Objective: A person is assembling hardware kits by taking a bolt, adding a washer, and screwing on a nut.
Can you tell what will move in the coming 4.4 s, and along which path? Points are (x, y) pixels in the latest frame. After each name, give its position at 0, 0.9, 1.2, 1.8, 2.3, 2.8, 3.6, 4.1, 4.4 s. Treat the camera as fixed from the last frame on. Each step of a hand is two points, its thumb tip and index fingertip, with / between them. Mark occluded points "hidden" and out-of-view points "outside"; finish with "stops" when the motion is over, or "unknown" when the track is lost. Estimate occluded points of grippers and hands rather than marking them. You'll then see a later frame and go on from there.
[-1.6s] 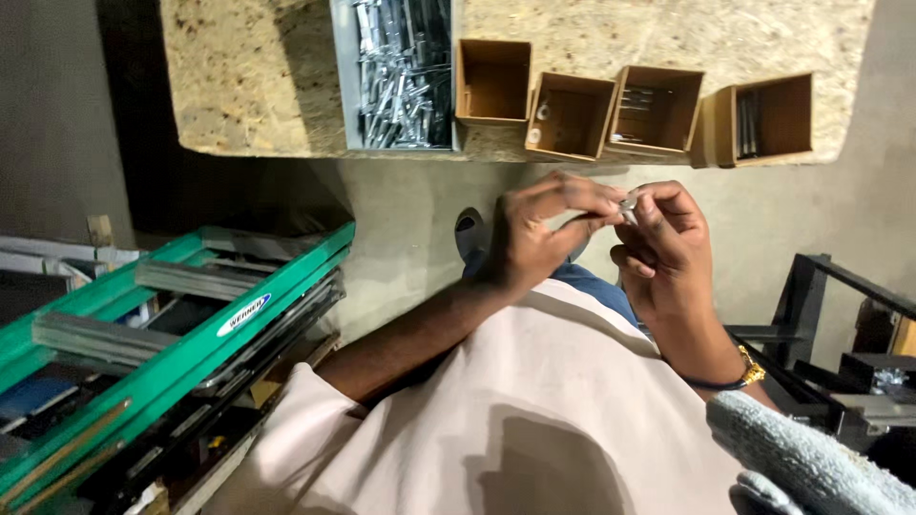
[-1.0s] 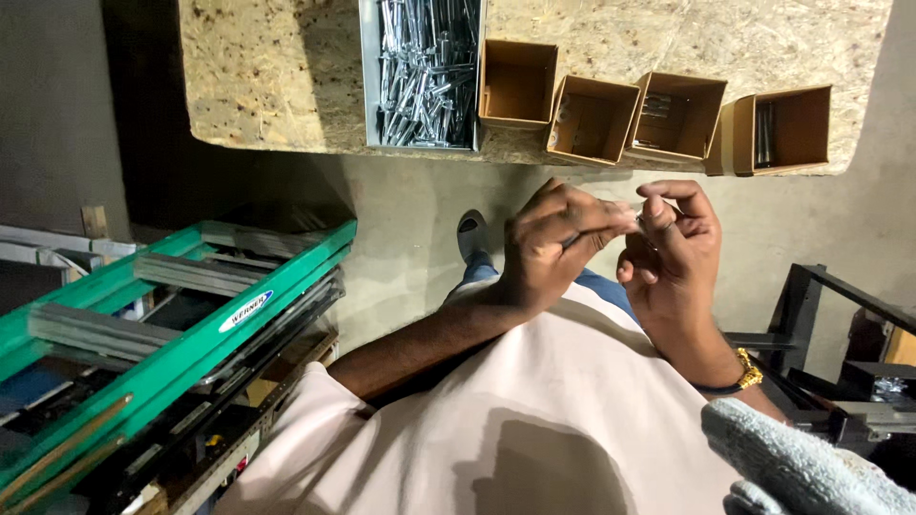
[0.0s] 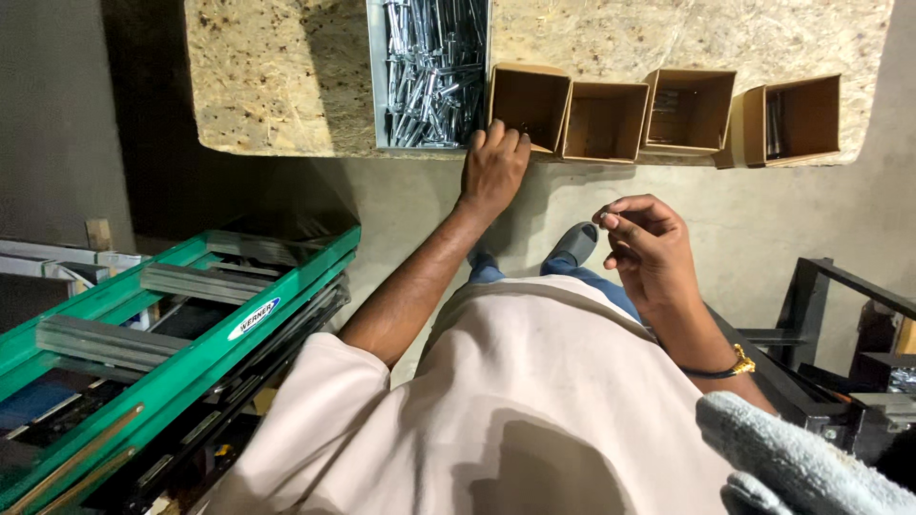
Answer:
steel anchor bolt: (604, 217) (622, 222) (626, 228) (618, 279) (613, 300) (620, 318) stops
small open cardboard box: (530, 109) (513, 100) (521, 85) stops
steel hex nut: hidden hidden (590, 139) hidden hidden (612, 349) (599, 350) (602, 348) (600, 318)
left hand: (525, 144)/(525, 138) (517, 96)/(526, 104) (587, 142)/(587, 135) (607, 302)/(610, 296) (609, 339)/(595, 296) (614, 355)/(611, 337) (606, 376)/(580, 315) (604, 373)/(587, 331) (607, 400)/(600, 333)
right hand: (605, 218)/(614, 210) (624, 219)/(632, 214) (631, 231)/(637, 220) (619, 284)/(618, 271) (613, 306)/(613, 290) (625, 323)/(630, 312) (621, 333)/(625, 315) (617, 334)/(620, 315) (625, 330)/(637, 304)

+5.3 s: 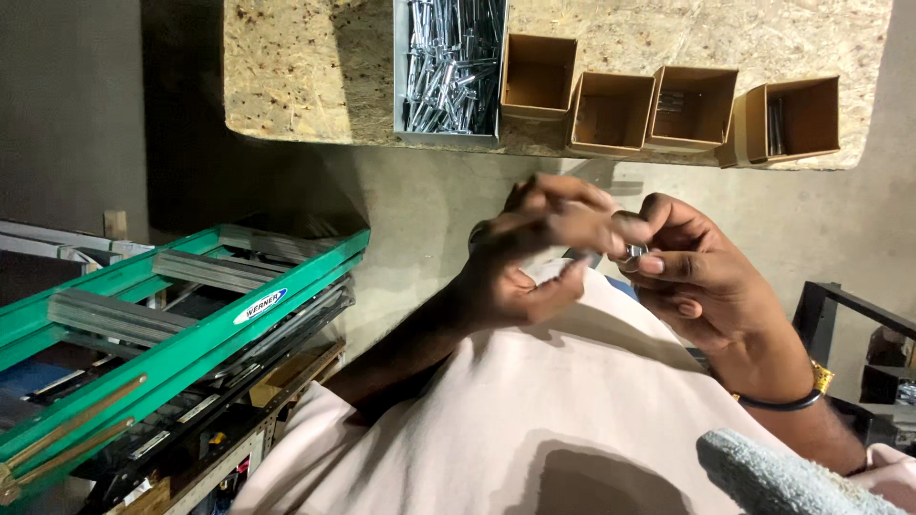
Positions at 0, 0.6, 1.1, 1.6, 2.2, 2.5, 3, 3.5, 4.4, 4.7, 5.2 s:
steel anchor bolt: (635, 255) (616, 244) (617, 246) (593, 229) (525, 151) (426, 54) hidden hidden hidden hidden hidden
steel anchor bolt: hidden hidden hidden hidden hidden hidden hidden hidden (838, 239) (784, 231) (791, 241)
steel hex nut: (627, 253) (613, 247) (602, 242) (580, 220) hidden hidden hidden hidden hidden hidden hidden
left hand: (580, 257)/(608, 250) (584, 247)/(592, 231) (583, 246)/(574, 243) (577, 228)/(558, 203) (498, 132)/(505, 121) (439, 51)/(437, 38) (542, 121)/(542, 108) (547, 125)/(548, 108) (594, 112)/(598, 114) (628, 85)/(643, 96) (653, 97)/(656, 107)
right hand: (640, 264)/(648, 241) (621, 255)/(628, 235) (623, 224)/(627, 229) (599, 209)/(602, 214) (603, 159)/(580, 146) (767, 143)/(767, 144) (757, 118)/(756, 114) (756, 110)/(754, 113) (890, 213)/(886, 209) (799, 222)/(784, 216) (809, 226)/(783, 213)

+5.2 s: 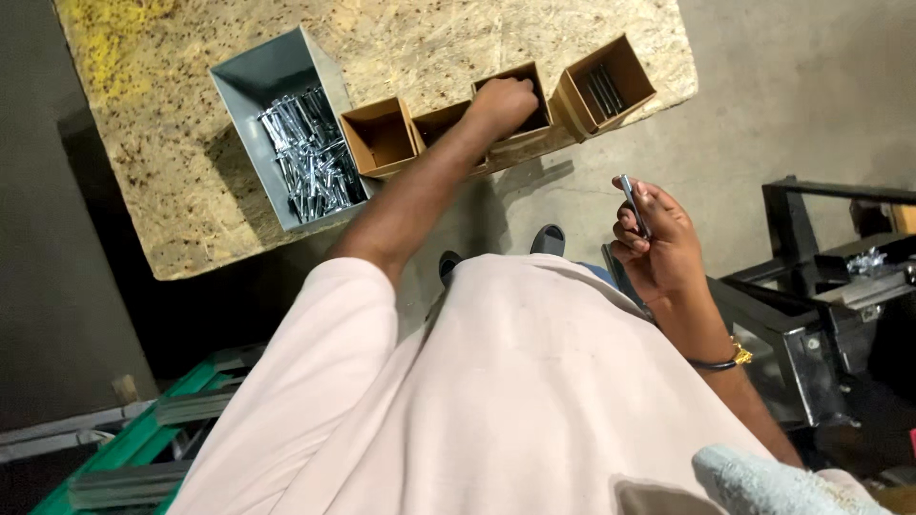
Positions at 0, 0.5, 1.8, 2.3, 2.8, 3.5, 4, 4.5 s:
steel anchor bolt: (634, 206) (593, 194) (540, 254) (586, 220) (550, 204) (529, 208) (545, 216) (545, 215)
steel washer: hidden hidden hidden hidden (538, 190) (528, 207) (544, 215) (543, 214)
metal anchor sleeve: hidden (496, 157) (545, 258) (592, 224) (554, 208) hidden hidden hidden
left hand: (511, 108)/(517, 115) (485, 157)/(470, 128) (460, 138)/(464, 145) (456, 143)/(461, 145) (526, 187)/(526, 180) (397, 132)/(403, 135) (407, 144)/(414, 139) (407, 137)/(410, 132)
right hand: (639, 189)/(619, 183) (597, 183)/(592, 183) (539, 243)/(537, 249) (587, 204)/(583, 215) (556, 183)/(541, 176) (529, 209)/(522, 195) (546, 215)/(540, 204) (546, 214)/(537, 204)

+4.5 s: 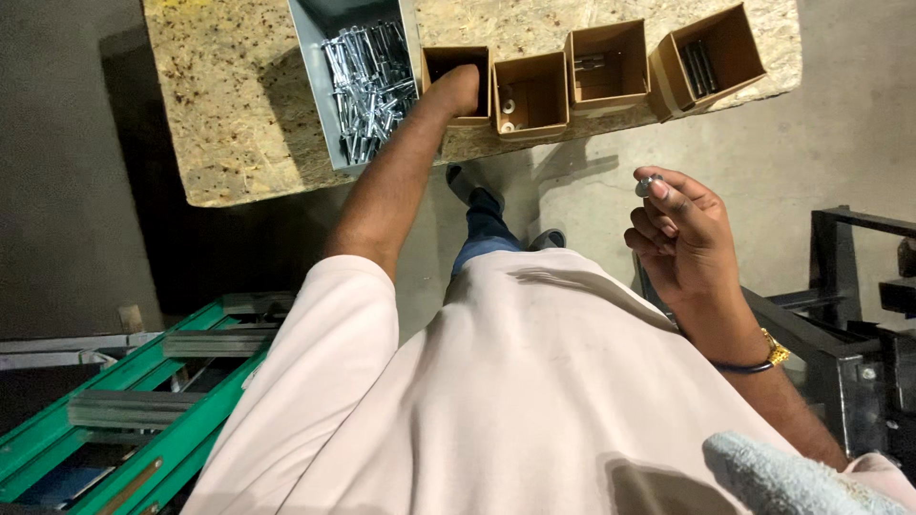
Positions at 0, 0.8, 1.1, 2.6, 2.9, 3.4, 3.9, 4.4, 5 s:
steel anchor bolt: (647, 189) (625, 209) (594, 235) (586, 262) (590, 257) (588, 255) (577, 252) (562, 246) (515, 223)
steel hex nut: hidden (566, 149) (580, 239) (582, 258) (585, 253) (570, 262) (554, 259) (546, 250) (505, 219)
steel washer: (646, 187) (623, 209) (591, 234) (585, 262) (588, 257) (584, 251) (571, 244) (556, 244) (509, 220)
left hand: (469, 102)/(473, 97) (574, 154)/(568, 143) (589, 248)/(575, 231) (574, 289)/(550, 219) (581, 295)/(556, 241) (565, 272)/(536, 200) (557, 273)/(554, 234) (546, 254)/(550, 239) (502, 225)/(494, 213)
right hand: (650, 188)/(639, 176) (622, 211)/(612, 197) (590, 237)/(582, 228) (593, 256)/(586, 262) (596, 265)/(579, 254) (605, 243)/(577, 249) (586, 237)/(580, 256) (574, 242)/(574, 250) (520, 212)/(531, 226)

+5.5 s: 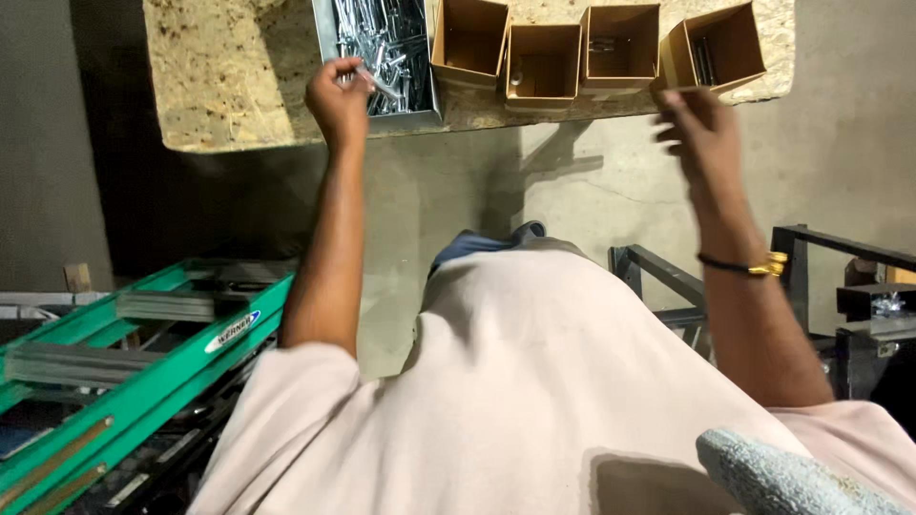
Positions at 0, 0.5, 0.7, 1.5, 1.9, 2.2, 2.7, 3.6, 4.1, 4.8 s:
steel anchor bolt: hidden hidden hidden hidden hidden hidden hidden hidden (750, 81) (767, 239)
taped cardboard box: (714, 51) (714, 51) (714, 51) (693, 54) (693, 50) (693, 49) (698, 58) (709, 51) (711, 41) (711, 41)
left hand: (364, 73)/(357, 57) (419, 109)/(417, 95) (437, 184)/(441, 178) (453, 224)/(456, 221) (457, 228)/(460, 224) (459, 226)/(463, 223) (461, 220)/(464, 216) (442, 211)/(445, 207) (555, 145)/(562, 136) (598, 45)/(599, 51)
right hand: (665, 93)/(663, 99) (751, 74)/(744, 77) (720, 54)/(700, 54) (649, 64)/(648, 49) (667, 60)/(677, 50) (649, 71)/(677, 47) (653, 80)/(661, 73) (681, 95)/(687, 67) (750, 86)/(757, 72) (767, 242)/(782, 251)

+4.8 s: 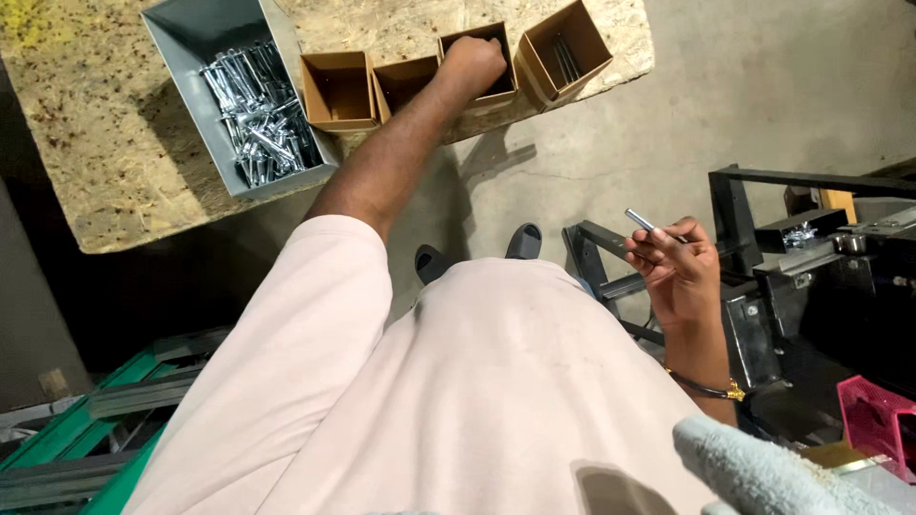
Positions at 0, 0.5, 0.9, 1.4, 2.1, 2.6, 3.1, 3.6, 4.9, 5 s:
steel anchor bolt: (654, 230) (640, 191) (563, 210) (575, 187) (679, 203) (687, 198) (638, 192) (611, 202) (598, 210) (580, 207)
taped cardboard box: (563, 54) (563, 54) (563, 54) (563, 54) (579, 114) (557, 52) stops
metal anchor sleeve: hidden (497, 63) (507, 212) (578, 189) (682, 207) (690, 202) (642, 195) (615, 206) (601, 214) (583, 211)
left hand: (483, 66)/(487, 70) (505, 60)/(493, 22) (526, 223)/(520, 205) (536, 161)/(536, 131) (538, 150)/(534, 151) (538, 94)/(539, 93) (391, 101)/(399, 112) (414, 93)/(422, 101) (474, 107)/(473, 99) (507, 160)/(510, 149)
right hand: (655, 233)/(669, 239) (649, 196)/(658, 200) (568, 209)/(569, 201) (593, 187)/(571, 172) (697, 202)/(675, 187) (704, 197)/(676, 179) (659, 184)/(625, 177) (624, 203)/(602, 203) (604, 209)/(595, 203) (590, 208)/(576, 198)

